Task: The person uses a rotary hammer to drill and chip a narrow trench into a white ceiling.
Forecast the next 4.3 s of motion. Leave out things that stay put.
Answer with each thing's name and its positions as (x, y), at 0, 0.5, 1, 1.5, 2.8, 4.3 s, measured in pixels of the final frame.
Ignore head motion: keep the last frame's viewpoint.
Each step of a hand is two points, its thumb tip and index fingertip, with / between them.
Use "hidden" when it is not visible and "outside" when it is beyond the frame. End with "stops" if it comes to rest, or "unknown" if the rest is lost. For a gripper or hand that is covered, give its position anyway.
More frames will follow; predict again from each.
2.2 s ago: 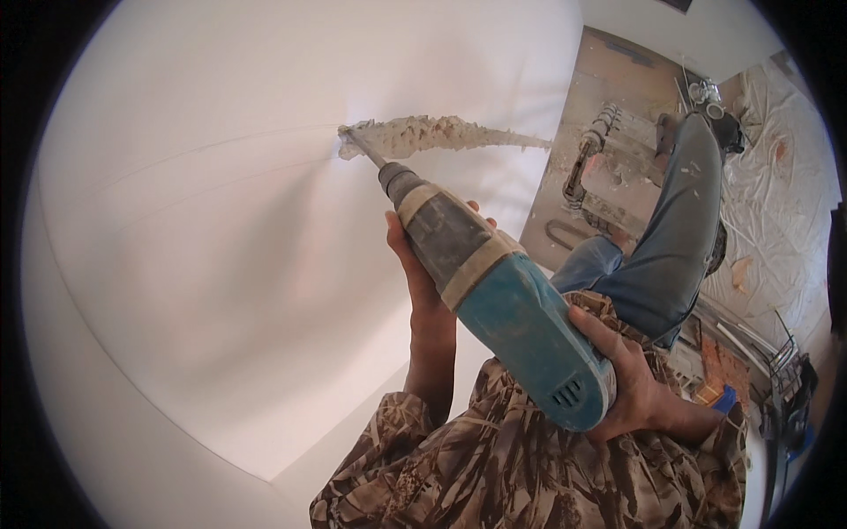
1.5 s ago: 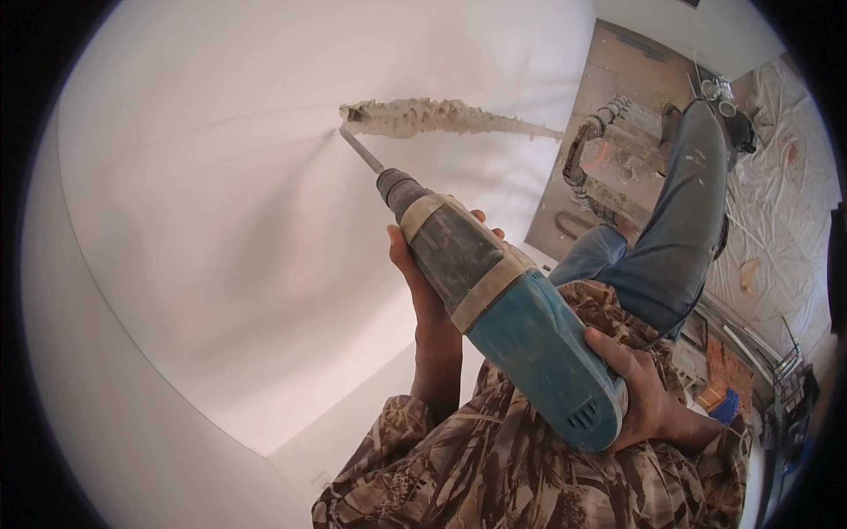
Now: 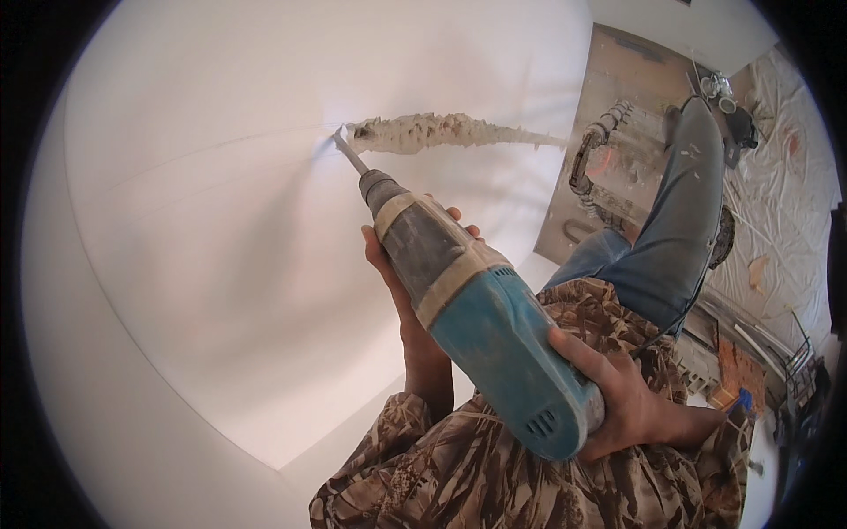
teal and grey rotary hammer: (471, 294) (475, 280) (461, 286) (449, 287) (497, 276) (461, 300)
left hand: (358, 239)/(427, 205) (371, 224)/(440, 203) (369, 236)/(432, 209) (362, 231)/(422, 205) (383, 222)/(442, 199) (362, 253)/(428, 223)
right hand: (557, 437)/(550, 326) (555, 407)/(549, 289) (539, 412)/(525, 303) (523, 413)/(505, 307) (578, 389)/(577, 280) (548, 420)/(532, 324)

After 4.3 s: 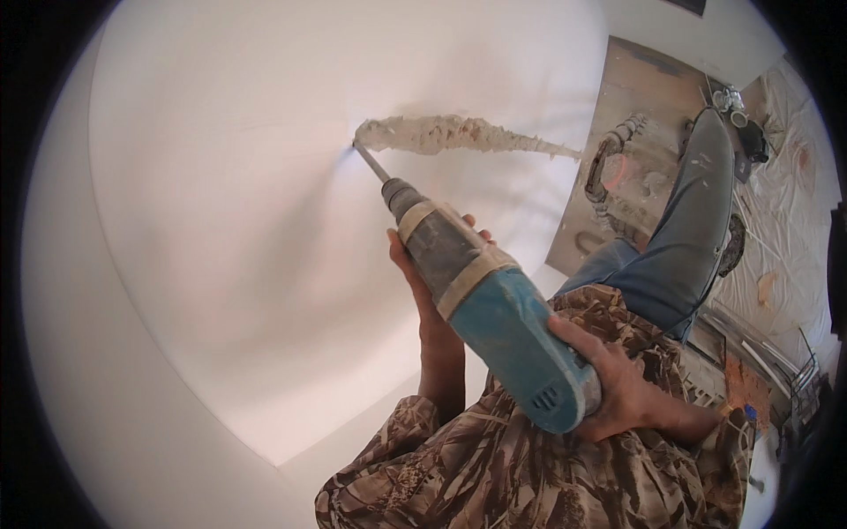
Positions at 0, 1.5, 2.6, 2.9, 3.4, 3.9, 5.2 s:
teal and grey rotary hammer: (483, 291) (536, 209) (537, 291) (510, 310) (479, 309) (488, 293) (493, 290)
left hand: (384, 242)/(451, 216) (396, 172)/(452, 139) (416, 231)/(484, 205) (388, 251)/(456, 215) (375, 247)/(441, 218) (385, 232)/(450, 207) (379, 237)/(446, 206)
right hand: (565, 416)/(554, 315) (659, 378)/(641, 187) (616, 424)/(624, 305) (596, 441)/(601, 335) (557, 431)/(557, 334) (556, 414)/(561, 314) (567, 430)/(571, 323)

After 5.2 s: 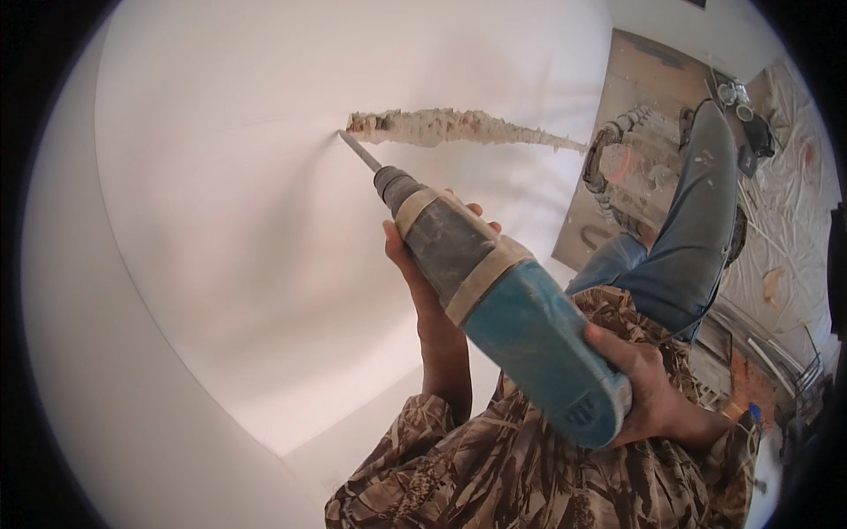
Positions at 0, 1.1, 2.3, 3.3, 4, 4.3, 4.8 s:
teal and grey rotary hammer: (500, 294) (514, 298) (504, 305) (479, 317) (456, 315) (486, 298) (482, 313)
left hand: (378, 239)/(449, 205) (379, 233)/(455, 198) (382, 247)/(451, 216) (368, 249)/(439, 214) (348, 249)/(417, 207) (369, 240)/(439, 202) (348, 245)/(422, 201)
right hand: (579, 440)/(584, 328) (594, 422)/(604, 318) (584, 421)/(585, 330) (559, 441)/(550, 353) (546, 450)/(522, 362) (569, 434)/(567, 331) (571, 453)/(560, 351)

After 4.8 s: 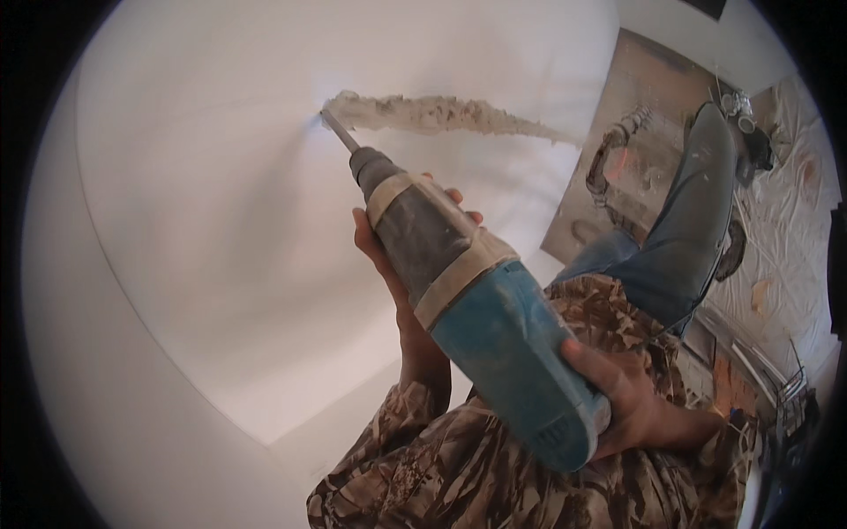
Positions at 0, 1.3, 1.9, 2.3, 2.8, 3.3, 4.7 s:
teal and grey rotary hammer: (476, 294) (513, 230) (493, 303) (465, 292) (504, 282) (486, 274) (598, 280)
left hand: (341, 217)/(421, 176) (375, 169)/(438, 141) (356, 239)/(432, 193) (346, 219)/(416, 180) (371, 212)/(451, 184) (335, 203)/(425, 163) (516, 220)/(563, 221)
right hand: (560, 445)/(557, 337) (591, 395)/(610, 248) (582, 459)/(584, 351) (551, 429)/(550, 324) (584, 414)/(589, 309) (576, 451)/(589, 313) (663, 385)/(664, 284)

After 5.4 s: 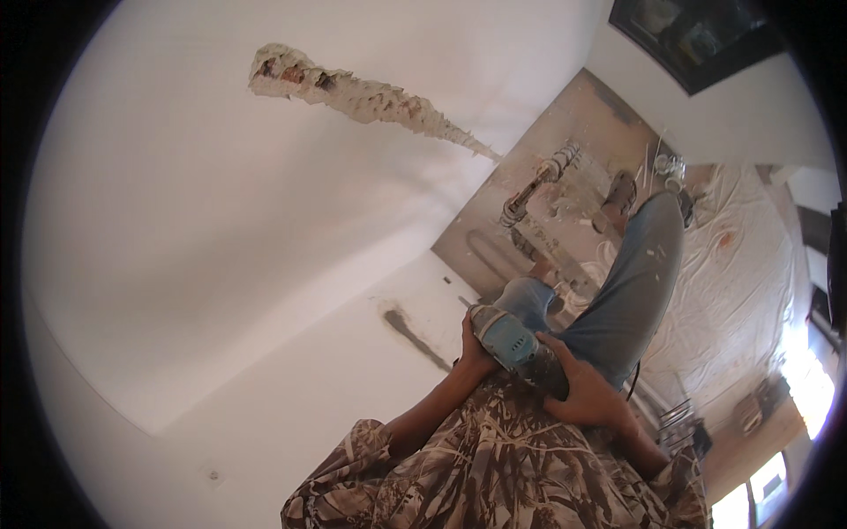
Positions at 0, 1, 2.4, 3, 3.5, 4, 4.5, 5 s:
teal and grey rotary hammer: (511, 344) (547, 362) (522, 357) (487, 333) (464, 365) (449, 365) (460, 377) (444, 350)
left hand: (468, 311)/(504, 308) (492, 338)/(526, 327) (476, 337)/(507, 327) (408, 272)/(463, 270) (310, 259)/(418, 221) (297, 276)/(394, 240) (314, 294)/(416, 257) (309, 251)/(403, 233)
right hand: (550, 402)/(545, 331) (506, 198)/(509, 194) (564, 362)/(552, 322) (550, 431)/(556, 349) (532, 465)/(557, 386) (510, 458)/(527, 390) (517, 456)/(537, 392) (497, 447)/(521, 370)

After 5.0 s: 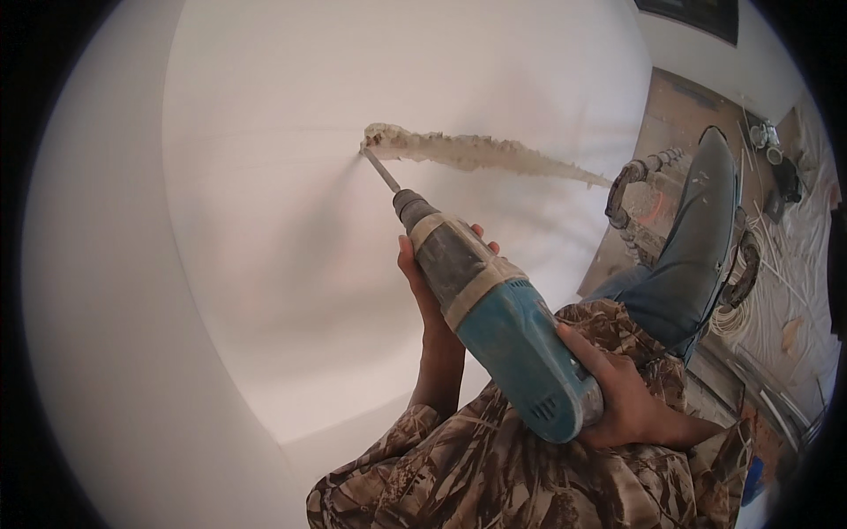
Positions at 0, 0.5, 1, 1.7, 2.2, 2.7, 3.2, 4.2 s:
teal and grey rotary hammer: (492, 307) (486, 321) (472, 296) (478, 296) (499, 316) (469, 324) (452, 301) (487, 290)
left hand: (394, 243)/(459, 226) (378, 256)/(445, 228) (378, 237)/(440, 220) (365, 224)/(435, 200) (390, 249)/(457, 230) (357, 252)/(428, 225) (359, 241)/(421, 217) (373, 232)/(439, 214)
right hand: (561, 426)/(561, 321) (563, 445)/(560, 342) (542, 417)/(534, 310) (561, 432)/(554, 306) (571, 435)/(573, 333) (551, 451)/(536, 344) (527, 425)/(517, 317) (553, 417)/(551, 307)

